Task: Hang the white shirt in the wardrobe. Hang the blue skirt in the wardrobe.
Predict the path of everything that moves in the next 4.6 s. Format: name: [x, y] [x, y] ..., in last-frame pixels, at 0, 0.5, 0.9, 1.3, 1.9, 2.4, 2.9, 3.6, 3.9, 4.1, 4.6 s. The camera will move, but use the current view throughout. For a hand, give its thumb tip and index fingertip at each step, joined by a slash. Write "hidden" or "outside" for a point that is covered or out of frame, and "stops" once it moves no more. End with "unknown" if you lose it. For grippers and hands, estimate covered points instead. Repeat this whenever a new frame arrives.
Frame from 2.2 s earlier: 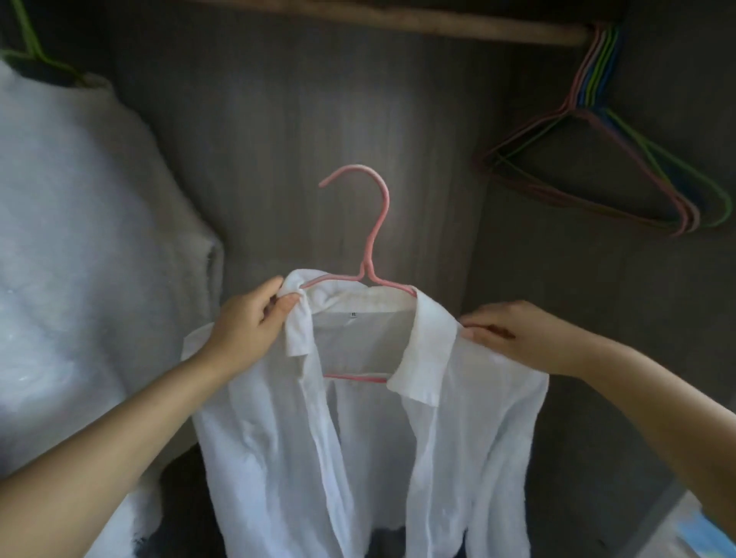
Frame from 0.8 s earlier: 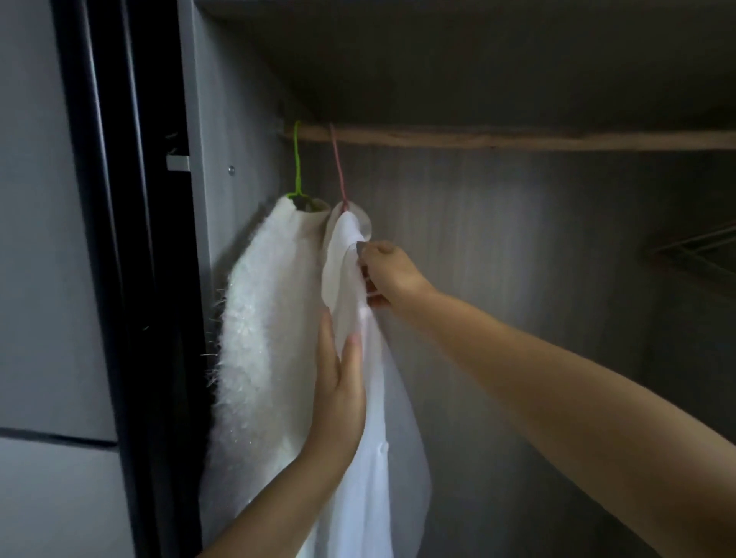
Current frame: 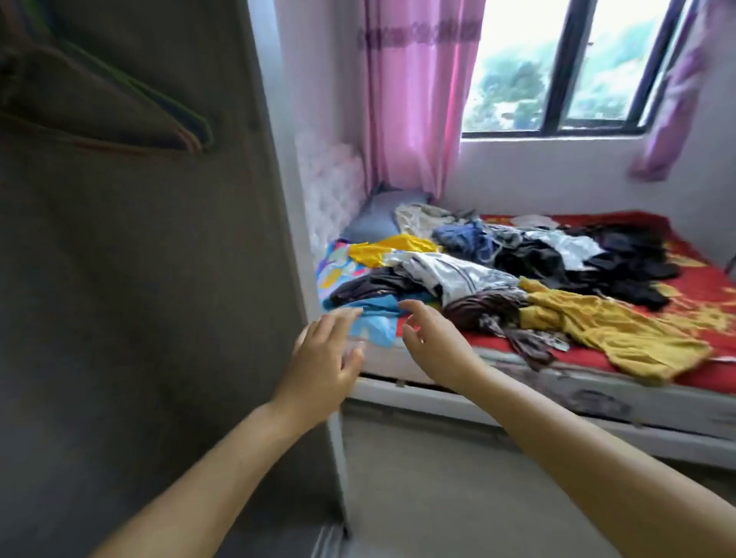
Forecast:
blue pleated skirt: hidden outside outside outside outside outside hidden hidden outside outside [588, 546]
left hand: [361, 342]/[359, 312] [720, 513]/[725, 472] outside outside outside outside outside outside outside outside [594, 419]/[593, 389]
right hand: [403, 324]/[399, 300] outside outside unknown

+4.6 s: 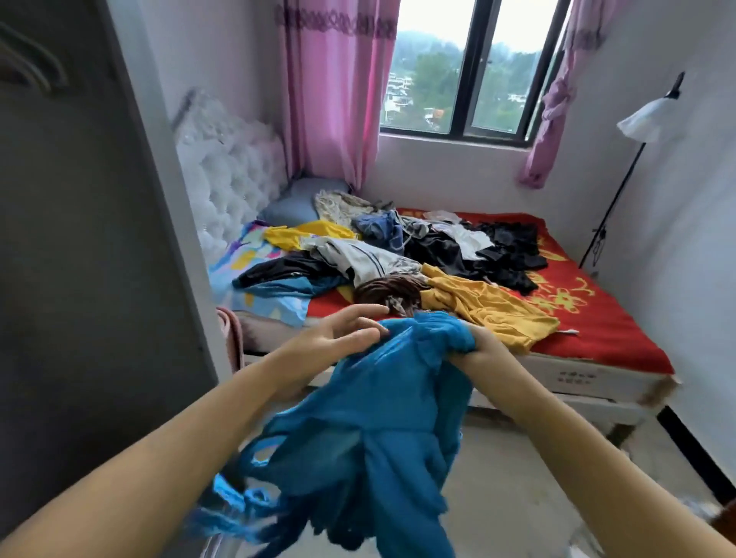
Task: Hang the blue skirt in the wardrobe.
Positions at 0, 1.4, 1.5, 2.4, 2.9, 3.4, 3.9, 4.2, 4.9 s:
blue pleated skirt: [379, 431] [256, 387] [233, 382] outside outside outside outside outside outside
left hand: [381, 334]/[392, 316] [104, 364]/[88, 383] [6, 382]/outside outside outside outside outside outside outside
right hand: [434, 349]/[420, 334] [269, 230]/[243, 226] [254, 227]/[221, 220] [21, 224]/outside outside outside outside outside outside

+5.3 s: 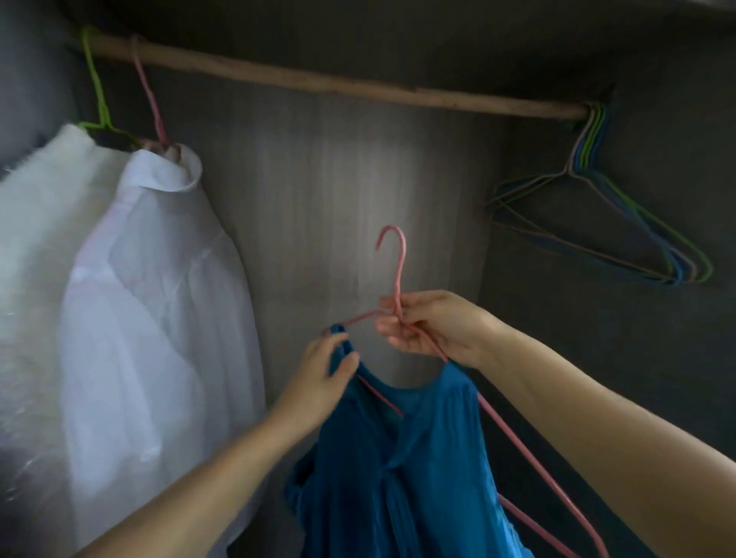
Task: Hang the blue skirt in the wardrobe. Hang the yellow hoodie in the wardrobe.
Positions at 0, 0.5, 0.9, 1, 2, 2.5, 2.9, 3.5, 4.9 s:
blue pleated skirt: [403, 472] [336, 389] [278, 351] [267, 354] [227, 391] stops
pink hanger: [399, 315] [260, 152] [197, 116] [192, 136] hidden hidden hidden hidden hidden
left hand: [352, 353]/[350, 338] [295, 243]/[299, 191] [190, 172]/[196, 166] [180, 199]/[195, 181] [479, 391]/[489, 375] outside outside outside unknown
right hand: [394, 317]/[372, 305] [226, 161]/[237, 140] [182, 138]/[177, 148] [165, 150]/[172, 158] [518, 411]/[515, 383] outside unknown

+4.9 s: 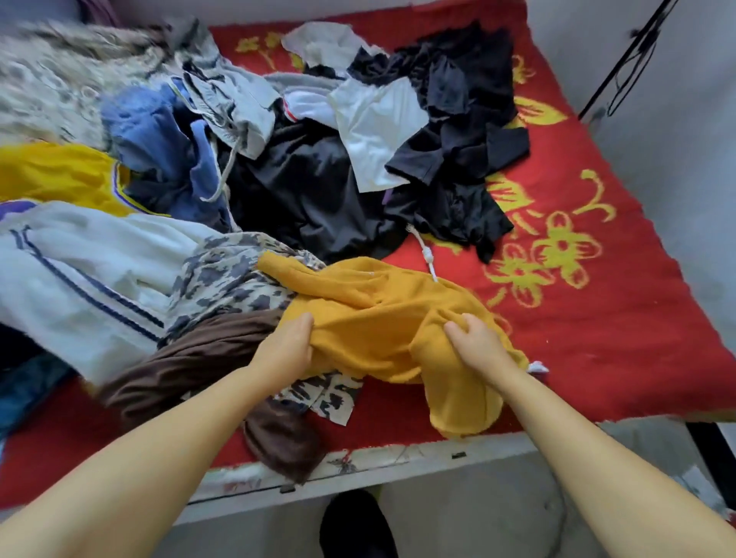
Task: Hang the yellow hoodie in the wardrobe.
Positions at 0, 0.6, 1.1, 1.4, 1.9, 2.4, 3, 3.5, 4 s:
left hand: [306, 335]/[309, 331] outside unknown

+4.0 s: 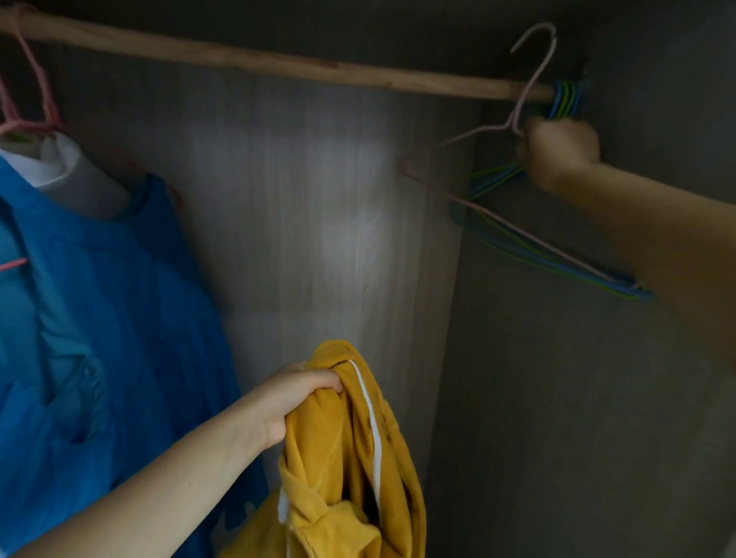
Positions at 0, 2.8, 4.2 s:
yellow hoodie: [345, 466] outside [148, 321]
pale pink hanger: [512, 127] outside [140, 93]
left hand: [350, 385]/[343, 375] [315, 444]/[328, 429] [144, 141]/[144, 126]
right hand: [528, 141]/[534, 135] outside [124, 93]/[131, 102]

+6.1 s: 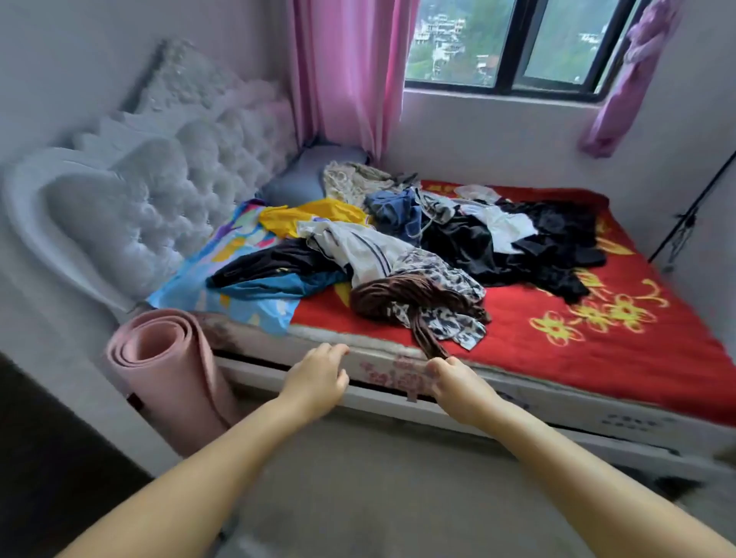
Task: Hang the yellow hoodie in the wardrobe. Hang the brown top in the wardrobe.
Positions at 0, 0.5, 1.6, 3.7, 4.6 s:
brown top: [408, 299] [408, 299] [414, 298] [209, 315] [178, 428]
left hand: [343, 366]/[347, 346] [370, 297]/[374, 287] [385, 300]/[384, 295] [263, 324]/[168, 286] [38, 376]/[30, 371]
right hand: [432, 378]/[425, 365] [448, 319]/[447, 315] [441, 300]/[439, 292] [148, 223]/[161, 213] [29, 241]/[33, 267]

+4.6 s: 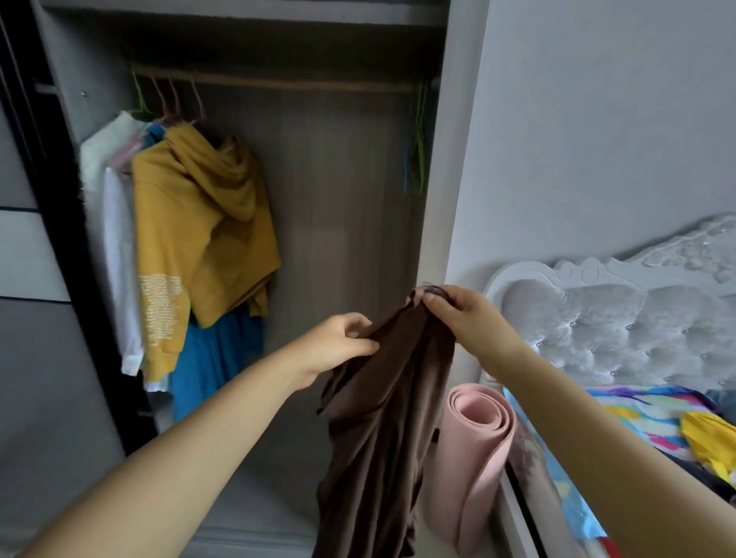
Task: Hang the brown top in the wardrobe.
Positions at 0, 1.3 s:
brown top: [385, 426] [299, 264]
left hand: [378, 345]/[381, 341] [300, 210]/[303, 218]
right hand: [422, 294]/[411, 304] [377, 134]/[385, 119]

